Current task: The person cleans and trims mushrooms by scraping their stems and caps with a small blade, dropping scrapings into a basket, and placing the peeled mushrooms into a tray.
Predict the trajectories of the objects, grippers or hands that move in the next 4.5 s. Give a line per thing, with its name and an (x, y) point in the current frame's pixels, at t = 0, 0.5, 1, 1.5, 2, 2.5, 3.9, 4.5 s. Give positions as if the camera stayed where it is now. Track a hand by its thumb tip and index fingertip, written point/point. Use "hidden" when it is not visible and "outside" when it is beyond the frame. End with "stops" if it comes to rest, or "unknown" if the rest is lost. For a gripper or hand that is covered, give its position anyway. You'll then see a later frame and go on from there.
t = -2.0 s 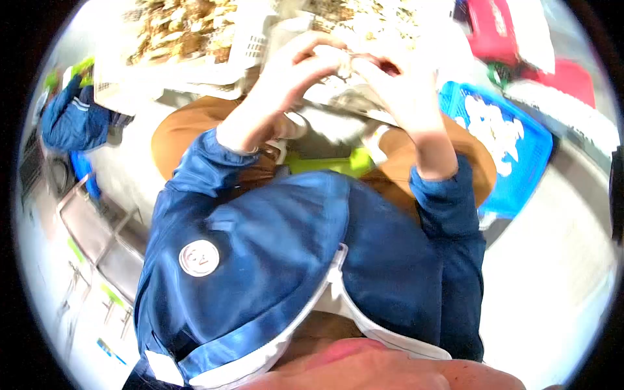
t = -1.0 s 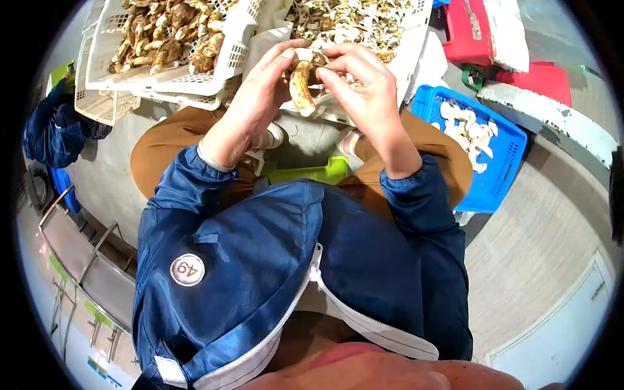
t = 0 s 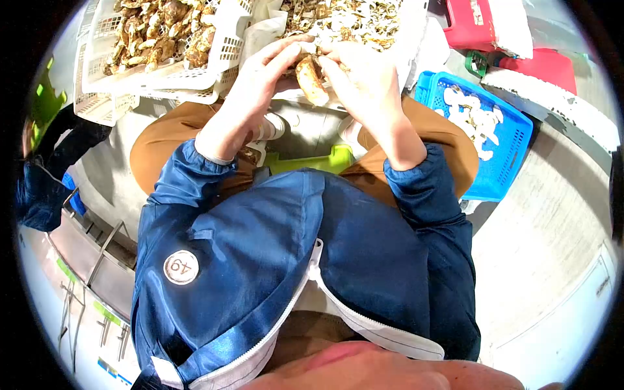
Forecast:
mushroom with a curved stem: (310, 74) (300, 78) (287, 79) (260, 78) (250, 69) (274, 66) (288, 78) (288, 87)
small metal blade: (320, 51) (319, 58) (338, 40) (326, 43) (312, 47) (296, 51) hidden (320, 67)
left hand: (295, 47)/(310, 41) (300, 52)/(316, 49) (271, 53)/(299, 40) (265, 62)/(274, 37) (242, 50)/(253, 39) (275, 66)/(273, 37) (294, 85)/(298, 52) (286, 89)/(300, 59)
right hand: (328, 62)/(334, 59) (332, 70)/(332, 65) (342, 45)/(347, 47) (332, 54)/(333, 51) (329, 39)/(336, 40) (306, 58)/(312, 54) (317, 72)/(315, 62) (326, 65)/(330, 66)

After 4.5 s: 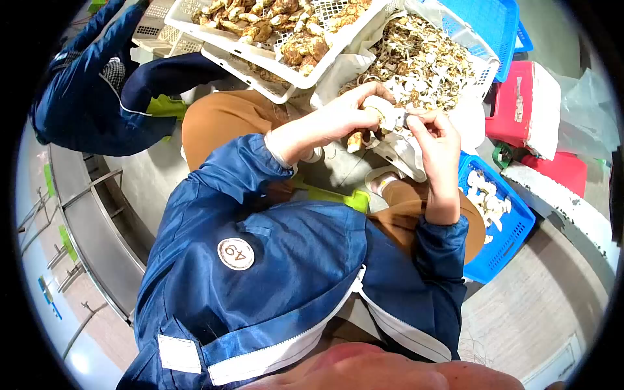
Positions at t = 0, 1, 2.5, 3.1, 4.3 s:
mushroom with a curved stem: (375, 123) (382, 119) (376, 118) (372, 103) (366, 124)
small metal blade: (406, 119) (405, 125) (414, 117) (416, 110) (406, 111)
left hand: (375, 124)/(392, 105) (379, 125)/(397, 104) (366, 129)/(396, 83) (370, 115)/(382, 90) (373, 128)/(384, 110)
right hand: (411, 119)/(412, 122) (412, 133)/(410, 125) (420, 121)/(424, 123) (420, 113)/(425, 120) (409, 114)/(414, 119)

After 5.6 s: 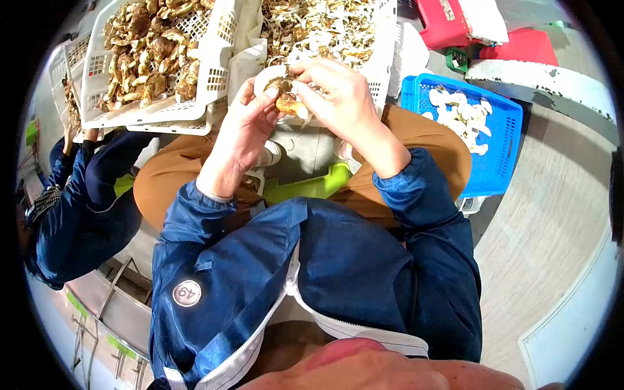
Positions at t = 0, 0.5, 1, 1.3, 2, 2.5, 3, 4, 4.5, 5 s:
mushroom with a curved stem: (282, 94) (282, 96) (267, 91) (278, 94) (276, 97) (269, 110) (271, 98) (273, 94) (282, 99) (283, 101)
small metal blade: (291, 78) (293, 74) (291, 77) (290, 80) (290, 80) (291, 86) (292, 92) (290, 85) stops
left hand: (271, 88)/(272, 74) (272, 90)/(273, 78) (253, 85)/(272, 80) (262, 86)/(282, 84) (266, 89)/(280, 79) (261, 96)/(281, 75) (272, 100)/(277, 70) (258, 88)/(275, 85) (272, 91)/(281, 79) (275, 90)/(277, 80)
right hand: (299, 86)/(303, 78) (301, 79)/(303, 76) (298, 87)/(306, 84) (297, 89)/(302, 84) (299, 84)/(296, 73) (319, 70)/(326, 68) (301, 96)/(302, 91) (297, 87)/(305, 82) stops

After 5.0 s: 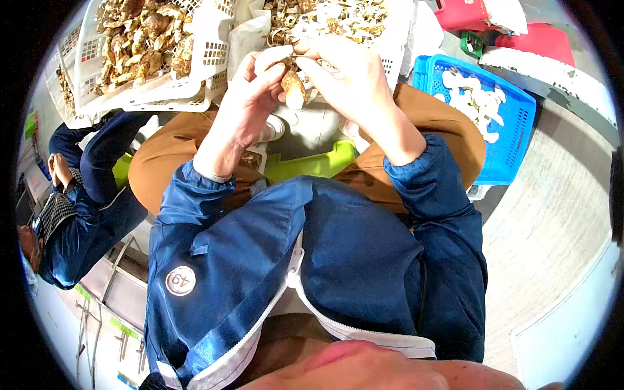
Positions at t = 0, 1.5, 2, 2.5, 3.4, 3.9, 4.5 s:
mushroom with a curved stem: (288, 76) (271, 78) (275, 51) (285, 53) (284, 48) (284, 50) (282, 61)
left hand: (278, 65)/(281, 54) (263, 68)/(280, 50) (270, 65)/(264, 43) (255, 48)/(293, 48) (257, 49)/(289, 41) (253, 51)/(290, 51) (251, 51)/(293, 62)
right hand: (304, 62)/(308, 55) (336, 37)/(339, 37) (303, 64)/(308, 61) (321, 47)/(320, 36) (302, 71)/(302, 61) (304, 64)/(306, 53) (306, 78)/(306, 70)

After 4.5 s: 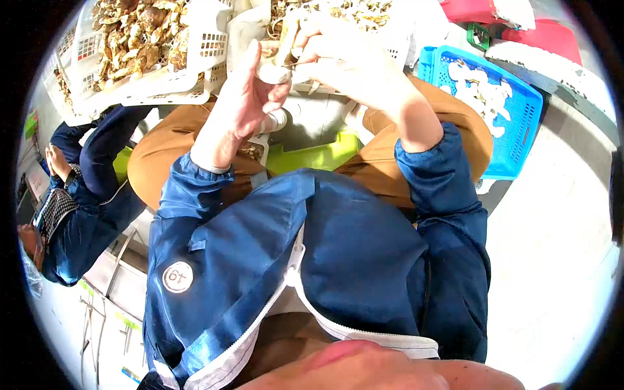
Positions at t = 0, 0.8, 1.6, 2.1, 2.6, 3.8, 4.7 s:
mushroom with a curved stem: (283, 51) (276, 57) (279, 65) (279, 57) (275, 59) (279, 73) (267, 56)
small metal blade: hidden hidden hidden hidden (290, 52) (307, 43) hidden
left hand: (249, 41)/(294, 51) (249, 42)/(285, 47) (258, 48)/(286, 43) (262, 41)/(286, 42) (257, 45)/(279, 42) (261, 44)/(291, 48) (248, 45)/(283, 48)
right hand: (307, 68)/(307, 60) (351, 10)/(352, 9) (343, 23)/(346, 19) (303, 74)/(302, 64) (300, 61)/(302, 54) (321, 49)/(320, 43) (306, 63)/(309, 55)

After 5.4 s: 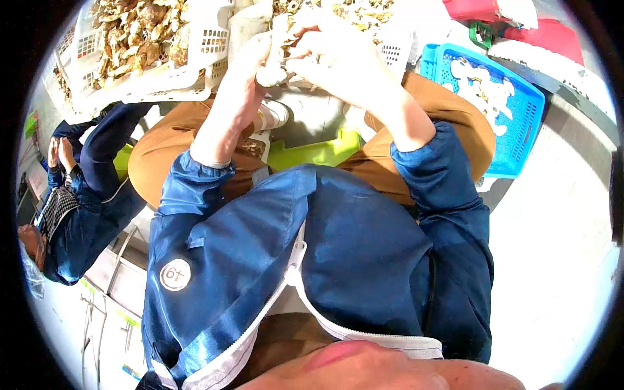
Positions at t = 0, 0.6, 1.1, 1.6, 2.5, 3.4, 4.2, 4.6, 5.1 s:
mushroom with a curved stem: (275, 53) (262, 51) (276, 58) (279, 55) (285, 50) (279, 63) (277, 67) (273, 62) (261, 58)
left hand: (262, 40)/(285, 35) (240, 36)/(283, 34) (260, 41)/(289, 37) (261, 45)/(289, 40) (274, 55)/(287, 42) (266, 42)/(299, 46) (265, 47)/(287, 42) (259, 42)/(283, 34) (246, 40)/(275, 32)
right hand: (299, 59)/(296, 49) (335, 26)/(335, 23) (300, 62)/(301, 52) (311, 40)/(315, 32) (315, 41)/(315, 38) (316, 37)/(314, 34) (302, 73)/(300, 66) (293, 64)/(294, 55) (348, 6)/(347, 8)

